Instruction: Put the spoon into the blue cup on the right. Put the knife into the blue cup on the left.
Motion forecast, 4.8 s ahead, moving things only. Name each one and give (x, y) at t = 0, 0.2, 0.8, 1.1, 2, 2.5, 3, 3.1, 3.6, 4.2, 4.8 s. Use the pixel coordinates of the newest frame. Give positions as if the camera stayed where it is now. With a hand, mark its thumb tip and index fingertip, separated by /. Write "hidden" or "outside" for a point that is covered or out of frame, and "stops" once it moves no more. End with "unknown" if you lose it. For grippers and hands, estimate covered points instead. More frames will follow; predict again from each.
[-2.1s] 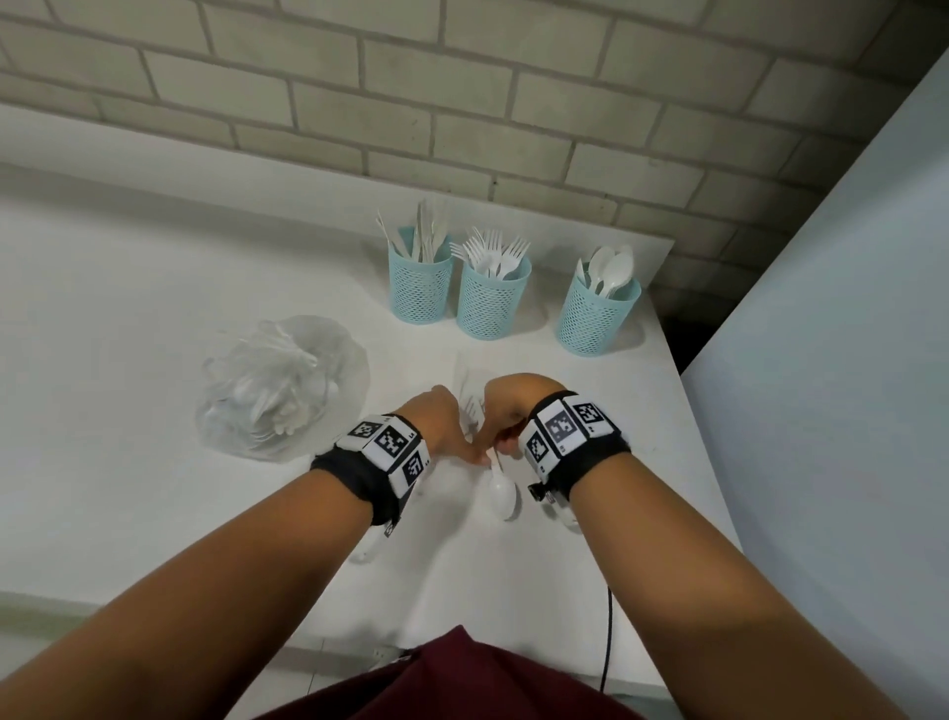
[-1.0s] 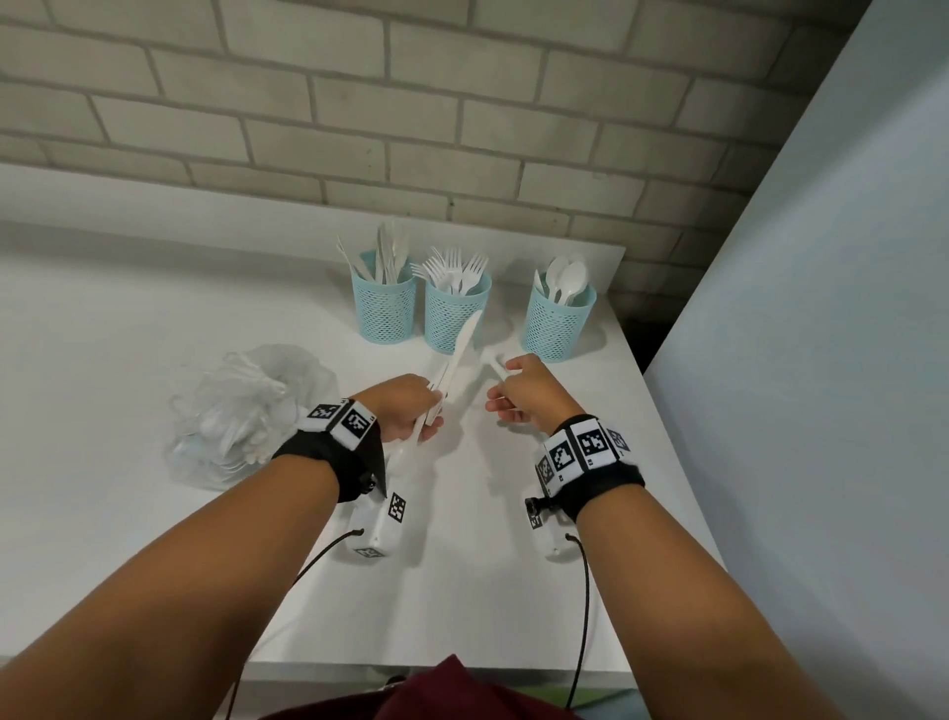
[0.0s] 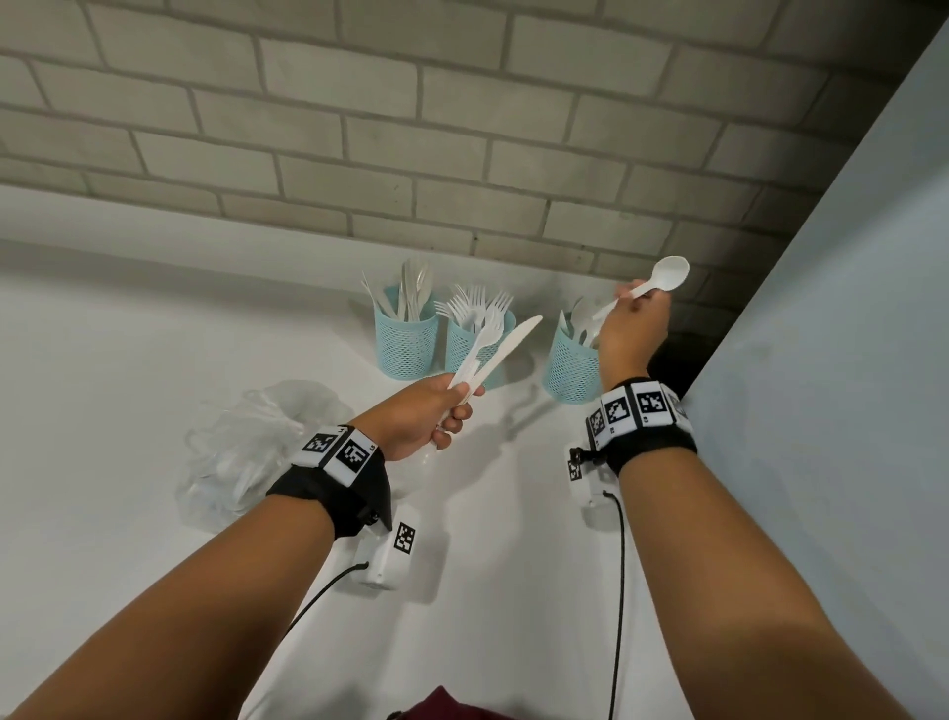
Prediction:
white plastic spoon: (639, 291) (610, 312) hidden hidden hidden hidden hidden hidden hidden hidden hidden
white plastic spoon: hidden (456, 421) (469, 398) (482, 391) (616, 319) hidden hidden hidden hidden hidden hidden
white plastic knife: (483, 373) (493, 356) (468, 327) (440, 324) (469, 344) (490, 355) (478, 356) (466, 353) (393, 274) (411, 298) hidden
white plastic fork: (467, 367) (474, 344) (452, 328) (440, 337) (472, 328) (500, 338) (499, 331) (517, 318) (521, 284) hidden hidden
left hand: (467, 384)/(484, 393) (477, 376)/(496, 371) (473, 356)/(484, 337) (462, 345)/(474, 329) (471, 349)/(487, 338) (477, 382)/(483, 337) (476, 376)/(477, 340) (478, 367)/(473, 344) (384, 243)/(393, 220) (385, 275)/(405, 231) (377, 286)/(356, 264)
right hand: (629, 290)/(631, 287) (608, 315)/(615, 311) (482, 421)/(464, 406) (487, 411)/(482, 413) (620, 306)/(637, 284) (525, 284)/(523, 303) (515, 291)/(504, 313) (559, 280)/(537, 286) (551, 237)/(537, 248) (506, 290)/(502, 276) (482, 282)/(491, 242)

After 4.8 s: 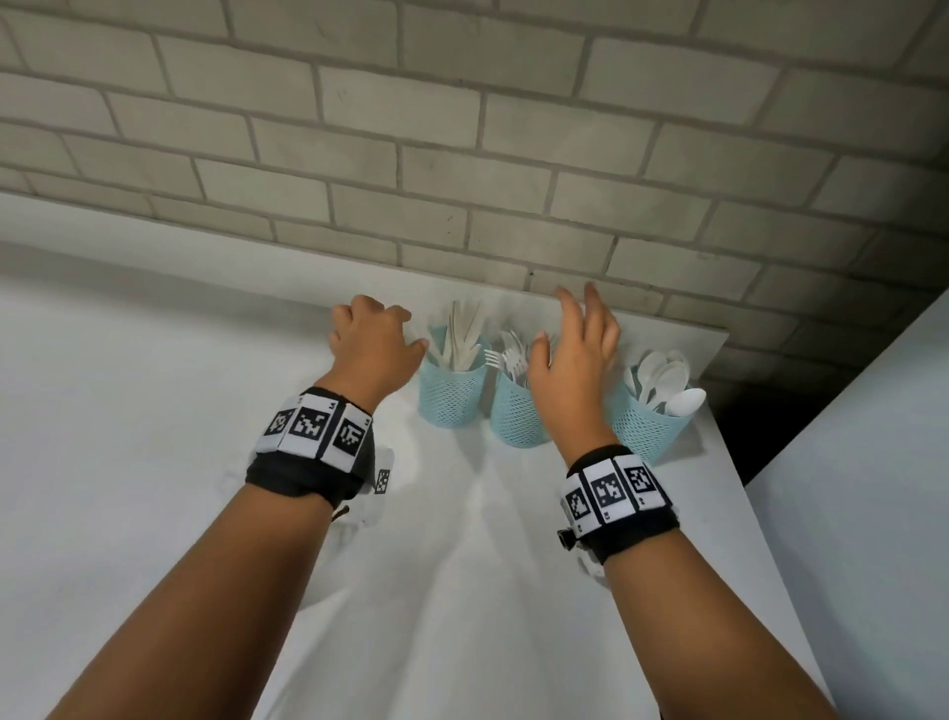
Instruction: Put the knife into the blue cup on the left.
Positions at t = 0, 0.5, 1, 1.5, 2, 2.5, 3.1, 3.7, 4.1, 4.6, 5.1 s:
clear plastic bag of cutlery: (290, 533) (290, 533) (283, 564) (463, 498) (551, 538) (567, 546) (572, 545) (556, 555) (560, 546) (565, 534) (551, 562)
left hand: (427, 334)/(406, 306) (249, 412)/(222, 421) (255, 458)/(266, 493) (470, 452)/(450, 418) (566, 519)/(533, 468) (546, 507)/(545, 451) (541, 477)/(533, 438) (555, 498)/(544, 482) (552, 458)/(543, 464) (523, 402)/(528, 398) (463, 373)/(491, 354)
right hand: (543, 335)/(556, 290) (277, 498)/(293, 410) (300, 482)/(300, 479) (472, 409)/(469, 416) (561, 454)/(558, 455) (548, 462)/(567, 484) (606, 454)/(595, 446) (555, 481)/(558, 474) (566, 451)/(563, 446) (648, 408)/(631, 412) (578, 438)/(579, 455)

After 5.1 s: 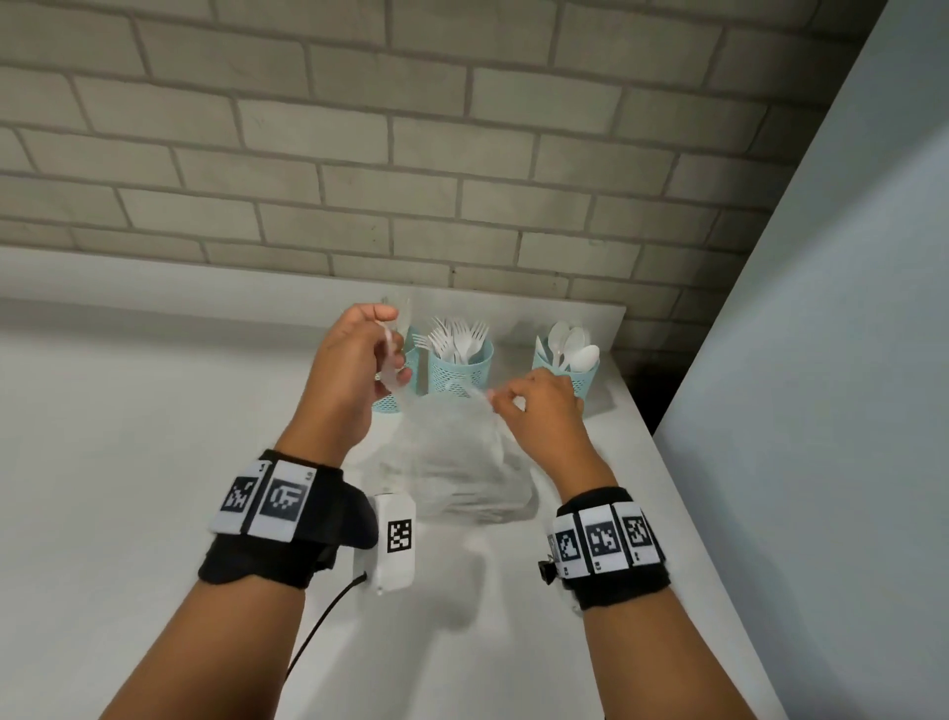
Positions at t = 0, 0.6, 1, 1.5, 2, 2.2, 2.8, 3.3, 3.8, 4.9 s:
clear plastic bag of cutlery: (457, 460) (459, 472) (458, 468) (458, 476) (458, 481) (457, 471) (452, 472) (460, 474) (461, 473) (444, 484)
left hand: (380, 336)/(399, 316) (446, 428)/(412, 443) (417, 410)/(417, 413) (394, 408)/(401, 426) (425, 448)/(409, 459) (401, 433)/(404, 439) (385, 418)/(394, 434) (409, 468)/(413, 437) (387, 473)/(410, 431) (413, 456)/(434, 433)
right hand: (490, 390)/(495, 407) (507, 377)/(491, 372) (482, 425)/(511, 447) (520, 427)/(525, 433) (487, 458)/(493, 458) (516, 445)/(512, 436) (541, 438)/(539, 429) (500, 455)/(498, 433) (538, 452)/(527, 428) (457, 483)/(457, 462)

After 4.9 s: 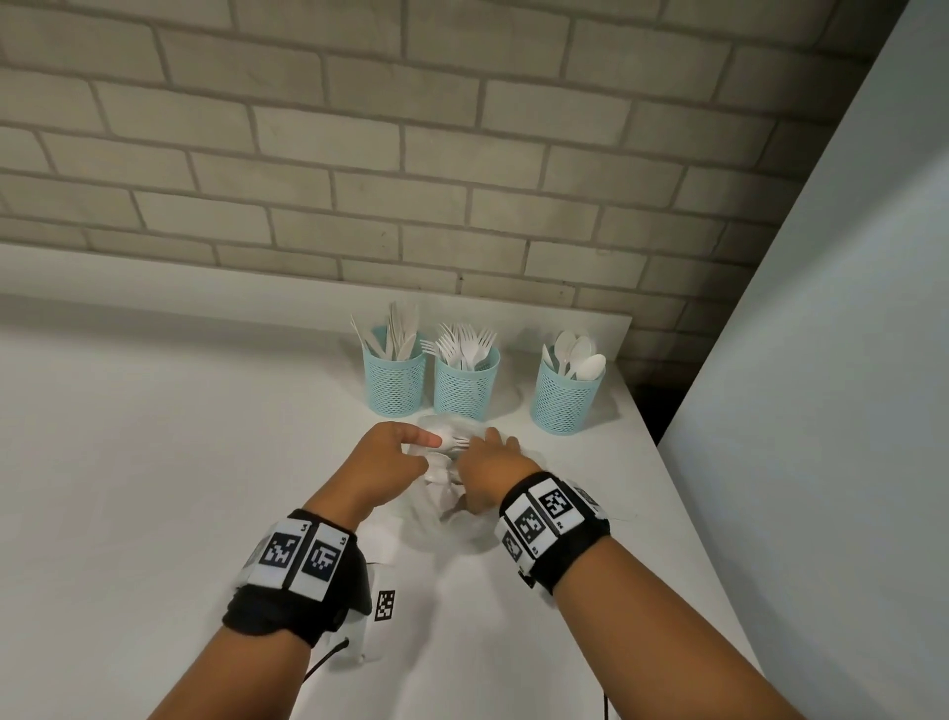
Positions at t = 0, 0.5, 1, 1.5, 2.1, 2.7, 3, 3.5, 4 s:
clear plastic bag of cutlery: (449, 490) (454, 490) (465, 482) (475, 503) stops
bunch of white plastic spoons and forks: hidden (450, 463) (476, 418) (478, 391) (470, 409) (466, 413) (461, 415) (467, 406) (483, 409)
left hand: (419, 462)/(440, 439) (410, 444)/(429, 421) (411, 440)/(418, 412) (485, 405)/(498, 403) (482, 415)/(496, 420) (476, 413)/(490, 422) (474, 417)/(482, 417) (477, 403)/(485, 428) (485, 402)/(495, 415)
right hand: (462, 490)/(462, 469) (444, 495)/(460, 461) (455, 428)/(456, 430) (460, 374)/(441, 394) (461, 382)/(444, 401) (495, 378)/(474, 391) (485, 385)/(481, 389) (490, 368)/(499, 388) (540, 354)/(534, 358)

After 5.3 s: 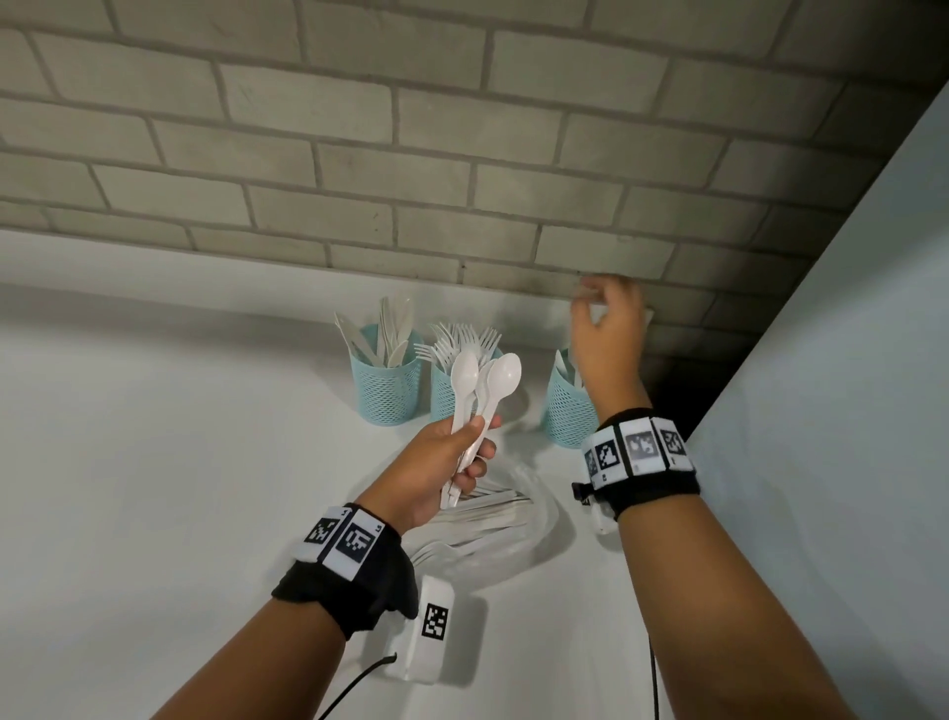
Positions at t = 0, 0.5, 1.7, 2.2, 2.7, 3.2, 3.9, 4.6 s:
clear plastic bag of cutlery: (482, 527) (482, 527) (482, 527) (482, 527) (482, 527) (482, 527) (482, 527) (439, 536)
bunch of white plastic spoons and forks: (470, 423) (461, 419) (470, 436) (482, 428) (444, 374) (464, 309) (477, 352) hidden
left hand: (481, 415)/(502, 420) (467, 402)/(487, 410) (471, 416)/(491, 431) (470, 435)/(494, 441) (455, 329)/(473, 324) (463, 276)/(478, 262) (468, 315)/(484, 308) (419, 484)/(418, 474)
right hand: (582, 294)/(583, 284) (480, 354)/(470, 375) (475, 374)/(491, 388) (531, 368)/(538, 348) (633, 301)/(633, 303) (652, 250)/(652, 265) (572, 342)/(583, 324) (451, 489)/(445, 498)

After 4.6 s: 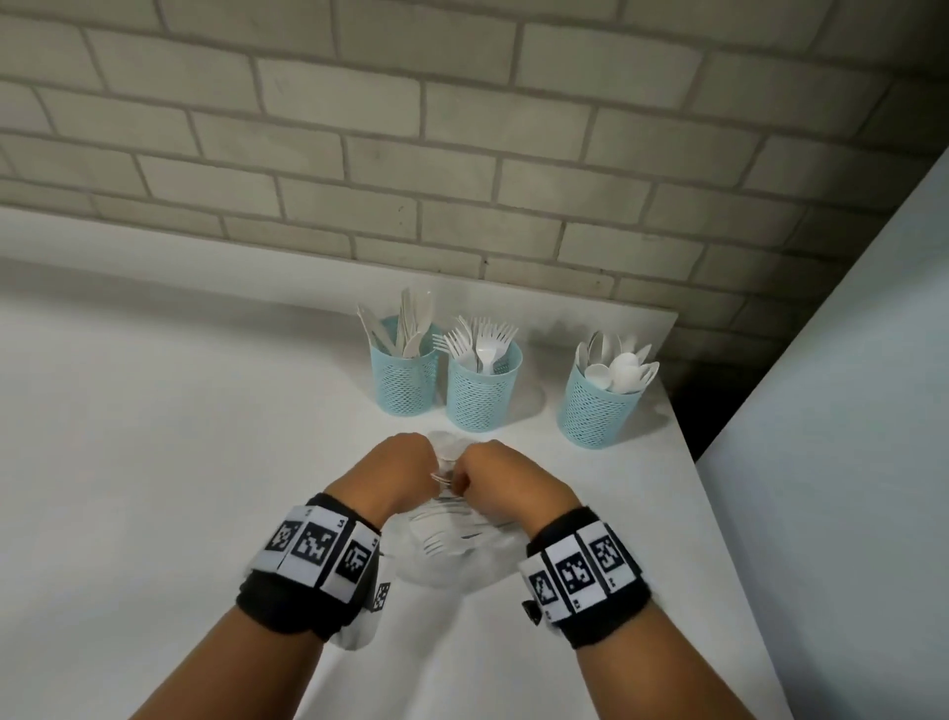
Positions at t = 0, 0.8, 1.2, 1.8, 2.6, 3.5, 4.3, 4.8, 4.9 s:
clear plastic bag of cutlery: (449, 527) (444, 541) (443, 525) (448, 521) (435, 552) stops
bunch of white plastic forks and knives: hidden hidden (443, 470) (473, 451) (471, 415) (452, 432) stops
left hand: (432, 474)/(431, 465) (435, 482)/(435, 440) (418, 465)/(434, 426) (402, 448)/(421, 424) (498, 418)/(506, 433) (470, 437)/(489, 434) (467, 439)/(480, 423) (449, 415)/(473, 440) (448, 412)/(474, 441)
right hand: (462, 481)/(456, 489) (439, 498)/(440, 481) (444, 478)/(440, 461) (453, 460)/(446, 460) (471, 359)/(445, 384) (470, 394)/(457, 400) (471, 389)/(457, 389) (461, 377)/(470, 384) (448, 386)/(456, 393)

